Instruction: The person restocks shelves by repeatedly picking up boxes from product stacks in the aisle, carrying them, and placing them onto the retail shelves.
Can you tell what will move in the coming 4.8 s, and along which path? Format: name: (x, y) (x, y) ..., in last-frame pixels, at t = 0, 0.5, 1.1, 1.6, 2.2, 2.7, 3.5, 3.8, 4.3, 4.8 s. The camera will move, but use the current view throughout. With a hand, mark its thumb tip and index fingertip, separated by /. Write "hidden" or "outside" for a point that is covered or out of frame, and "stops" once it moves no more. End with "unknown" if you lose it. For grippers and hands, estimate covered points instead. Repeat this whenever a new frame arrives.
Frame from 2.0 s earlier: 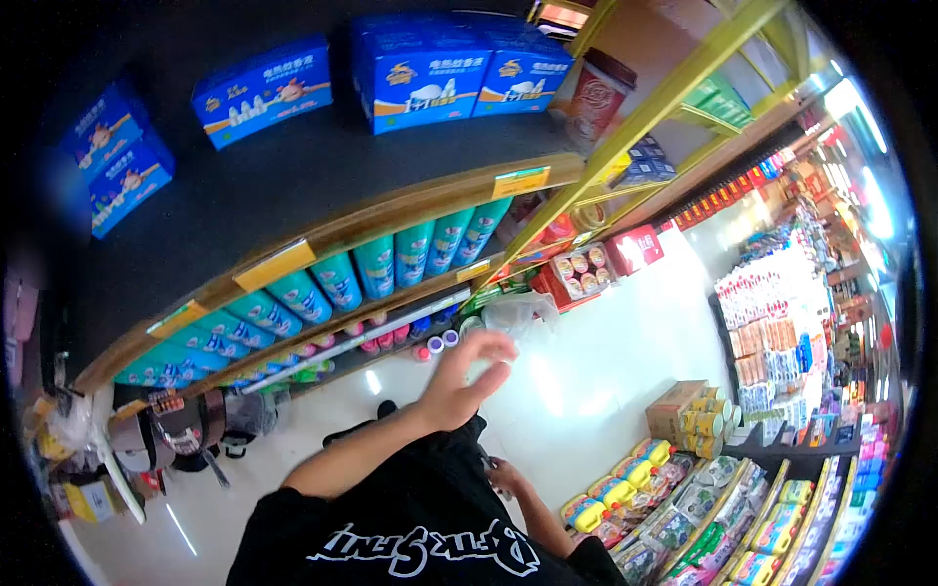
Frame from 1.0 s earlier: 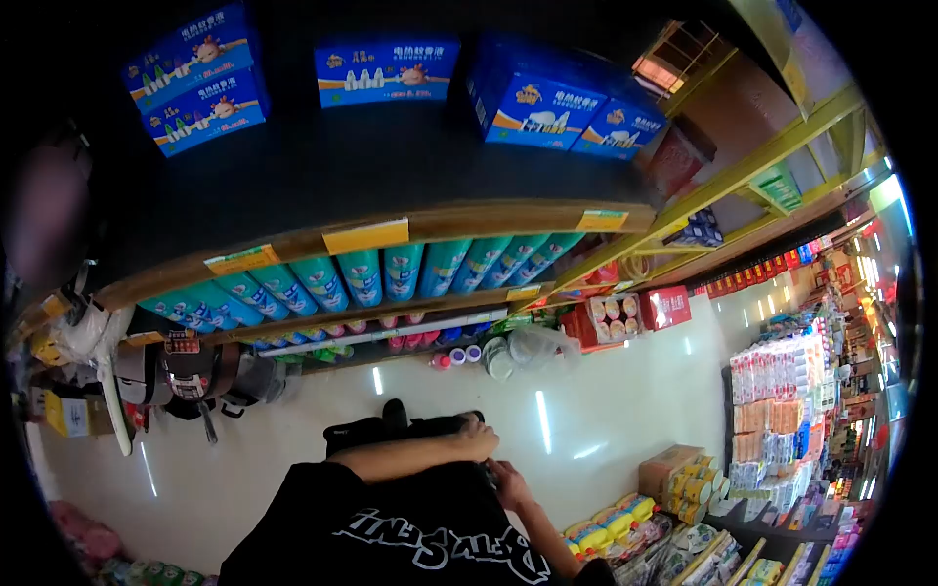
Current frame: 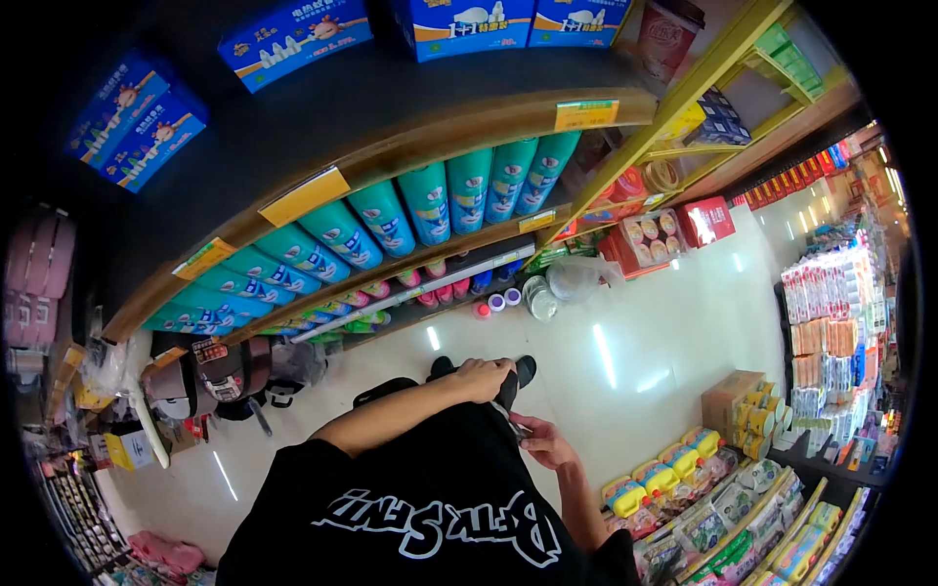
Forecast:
teal aerosol spray can: (385, 220) (385, 220) (383, 212) (378, 230) (433, 277) (608, 223) (566, 169) stops
left hand: (492, 386)/(502, 365) (496, 373)/(495, 351) (392, 219)/(364, 179) (392, 258)/(375, 242) (457, 323)/(460, 304) (613, 267)/(596, 211) (392, 206)/(373, 187) (369, 189)/(358, 171) (353, 177)/(344, 158) (381, 211)/(360, 164)
right hand: (521, 445)/(511, 416) (495, 397)/(504, 394) (498, 396)/(499, 385) (440, 332)/(444, 289) (427, 307)/(444, 247) (608, 226)/(643, 201) (569, 163)/(586, 142) stops

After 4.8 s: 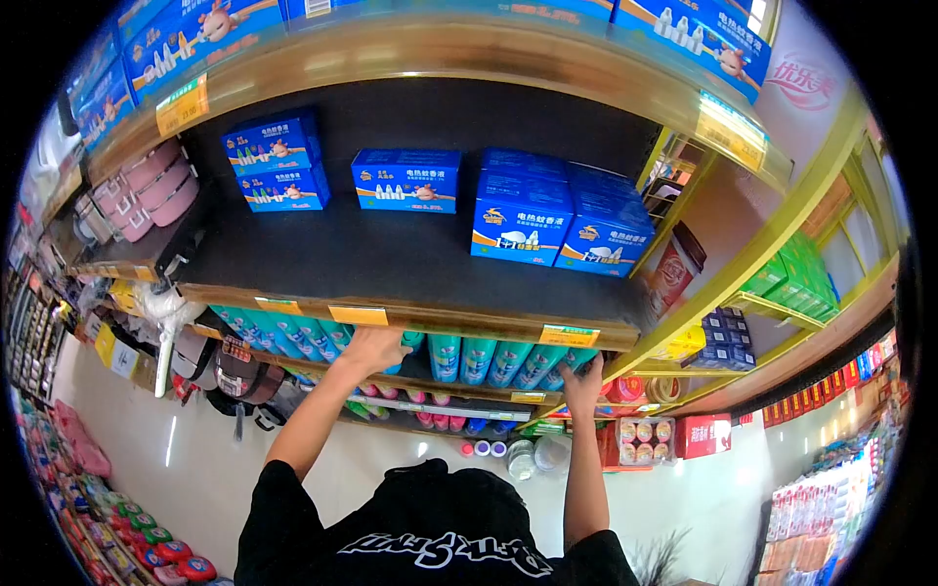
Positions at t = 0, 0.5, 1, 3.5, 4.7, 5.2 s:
left hand: (410, 348)/(411, 309) (414, 344)/(408, 307) (415, 340)/(410, 305) (758, 463)/(750, 461) (802, 414)/(798, 413) (844, 360)/(843, 357)
right hand: (563, 365)/(589, 346) (560, 367)/(590, 346) (560, 366)/(585, 347) (753, 528)/(748, 536) (808, 458)/(805, 461) (854, 394)/(853, 396)

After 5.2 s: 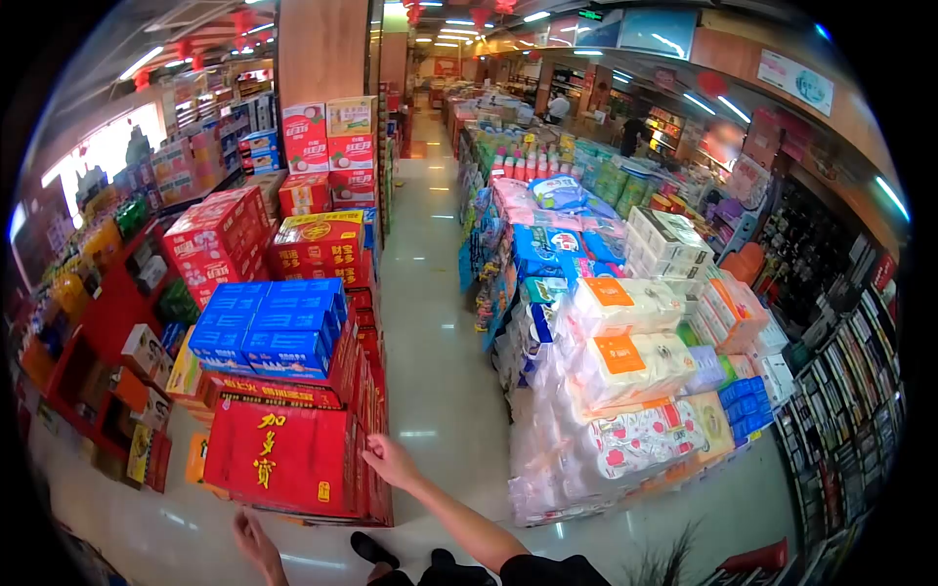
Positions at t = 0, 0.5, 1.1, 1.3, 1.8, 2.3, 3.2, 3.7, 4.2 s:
blue mosquito repellent box: (286, 356) (285, 352) (285, 366) (316, 414) outside hidden hidden hidden hidden
left hand: (250, 517)/(243, 511) (266, 376)/(254, 347) (276, 391)/(264, 376) (312, 448)/(290, 436) outside unknown
right hand: (363, 454)/(370, 436) (309, 378)/(317, 351) (322, 379)/(325, 373) (355, 415)/(363, 402) outside unknown

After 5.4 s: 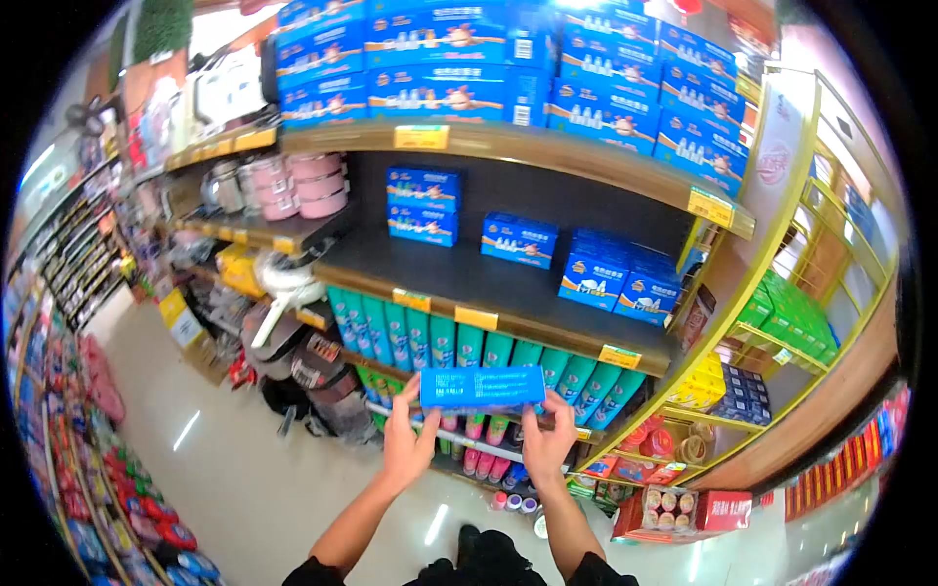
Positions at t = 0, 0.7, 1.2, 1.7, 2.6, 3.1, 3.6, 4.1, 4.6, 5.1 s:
blue mosquito repellent box: (482, 388) (509, 249) (508, 255) (508, 255) hidden hidden hidden hidden hidden hidden
left hand: (435, 412)/(419, 383) (480, 243)/(473, 236) (395, 213)/(412, 202) (463, 470)/(509, 458) unknown
right hand: (532, 407)/(541, 399) (522, 261)/(541, 249) (512, 293)/(540, 272) (555, 578)/(578, 581) outside outside outside outside (791, 572)/(789, 575) (844, 505)/(842, 506)

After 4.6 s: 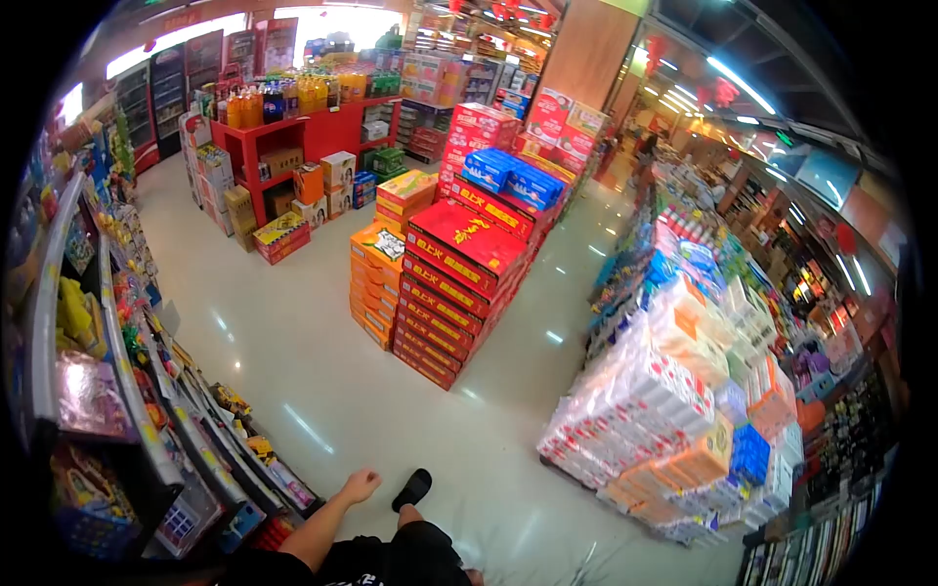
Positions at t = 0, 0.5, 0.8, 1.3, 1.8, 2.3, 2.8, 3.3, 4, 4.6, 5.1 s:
blue mosquito repellent box: (484, 173) (484, 173) (484, 173) (483, 171) (483, 204) (483, 303) (439, 429) outside hidden hidden hidden
left hand: (381, 479)/(377, 476) (332, 483)/(325, 484) (390, 342)/(387, 345) (465, 169)/(462, 159) (461, 205)/(459, 191) (484, 321)/(462, 313) (479, 458)/(451, 469) outside unknown
right hand: (456, 567)/(455, 573) (488, 371)/(487, 371) (495, 285)/(497, 285) (498, 191)/(504, 190) (503, 217)/(511, 216) (502, 289)/(499, 288) (433, 391)/(426, 390) outside unknown

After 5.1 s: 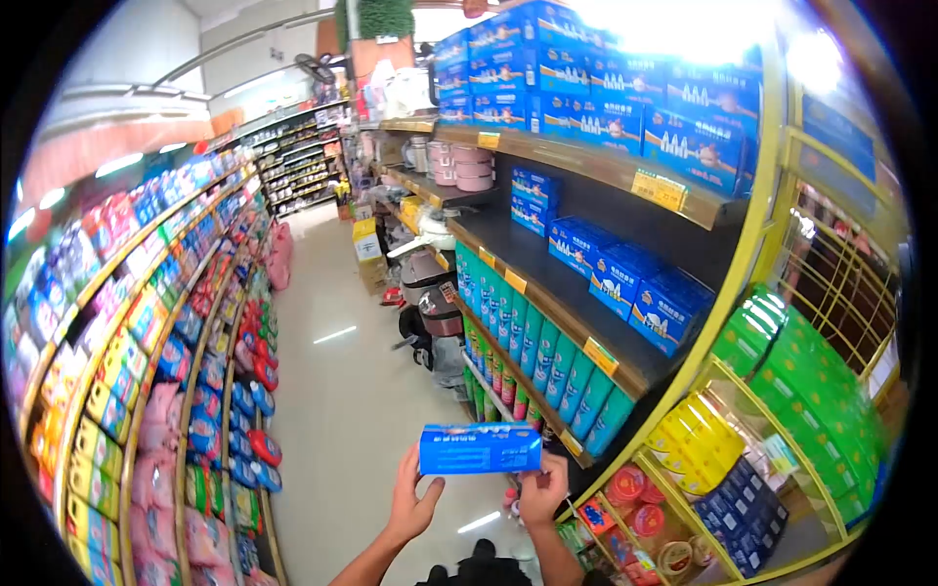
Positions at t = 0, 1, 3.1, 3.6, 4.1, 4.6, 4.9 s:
blue mosquito repellent box: (479, 450) (555, 241) hidden hidden hidden hidden hidden
left hand: (439, 482)/(425, 445) (532, 246)/(533, 225) unknown
right hand: (527, 467)/(532, 461) (560, 265)/(578, 259) unknown

